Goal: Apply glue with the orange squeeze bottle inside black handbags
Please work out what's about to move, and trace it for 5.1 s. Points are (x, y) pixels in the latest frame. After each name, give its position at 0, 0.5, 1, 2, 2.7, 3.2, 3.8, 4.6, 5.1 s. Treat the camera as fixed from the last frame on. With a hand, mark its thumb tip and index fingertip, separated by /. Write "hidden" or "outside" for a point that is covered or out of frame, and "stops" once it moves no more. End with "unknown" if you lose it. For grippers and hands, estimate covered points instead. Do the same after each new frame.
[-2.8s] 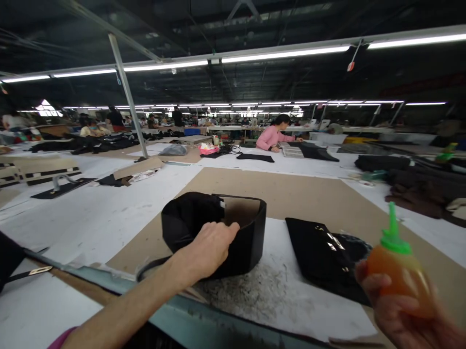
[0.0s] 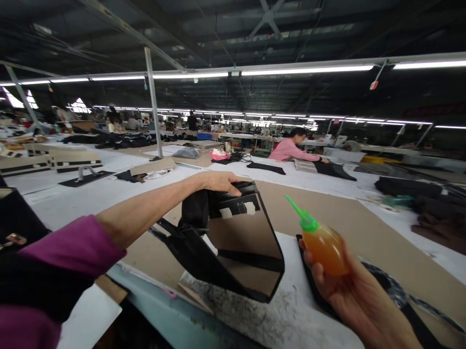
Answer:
black handbag with tan interior: (226, 240) (224, 266) (238, 264) (243, 260) (243, 258) (243, 257) (243, 258) (225, 255) (224, 260)
orange squeeze bottle with green nozzle: (324, 247) (359, 263) (367, 256) (359, 263) (351, 275) (335, 298) (323, 317) (306, 281) (298, 274)
left hand: (239, 197)/(245, 197) (250, 223)/(256, 225) (265, 225)/(270, 226) (269, 231)/(273, 230) (268, 231)/(273, 231) (269, 233)/(272, 233) (267, 239)/(269, 239) (235, 241)/(250, 238) (240, 248)/(248, 246)
right hand: (327, 243)/(316, 233) (365, 273)/(365, 243) (375, 267)/(381, 240) (366, 270)/(367, 249) (355, 281)/(355, 258) (338, 306)/(338, 282) (322, 323)/(323, 302) (311, 279)/(311, 272) (298, 272)/(302, 264)

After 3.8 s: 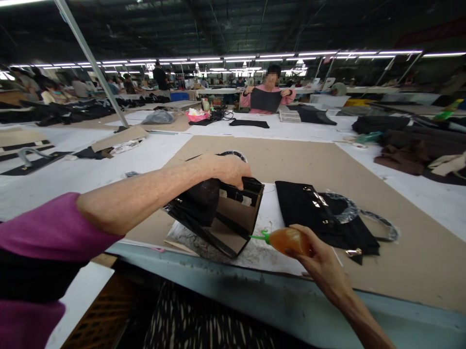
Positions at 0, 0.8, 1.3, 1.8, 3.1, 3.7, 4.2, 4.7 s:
black handbag with tan interior: (216, 210) (197, 211) (197, 216) (196, 220) stops
orange squeeze bottle with green nozzle: (288, 241) (278, 217) (273, 213) (269, 221) (262, 246) (254, 261) (260, 260) (259, 269)
left hand: (239, 189)/(243, 189) (207, 197)/(223, 191) (213, 202)/(221, 199) (213, 210)/(219, 203) (213, 214)/(218, 208) (213, 212)/(219, 209) stops
right hand: (287, 246)/(290, 230) (281, 215)/(284, 209) (272, 212)/(276, 204) (270, 218)/(272, 213) (264, 241)/(261, 236) (258, 257)/(254, 251) (264, 253)/(260, 248) (263, 263)/(260, 256)

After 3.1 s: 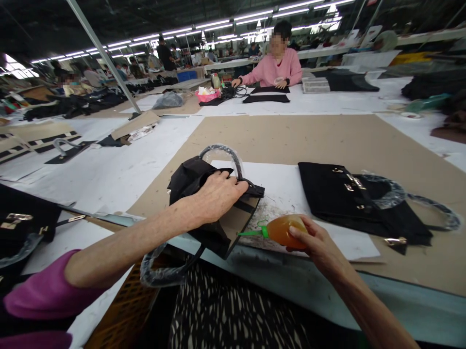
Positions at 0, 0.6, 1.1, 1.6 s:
orange squeeze bottle with green nozzle: (286, 232) (279, 247) (285, 246) (285, 255)
right hand: (290, 227)/(285, 221) (284, 244)/(278, 236) (290, 240)/(284, 233) (290, 251)/(285, 242)

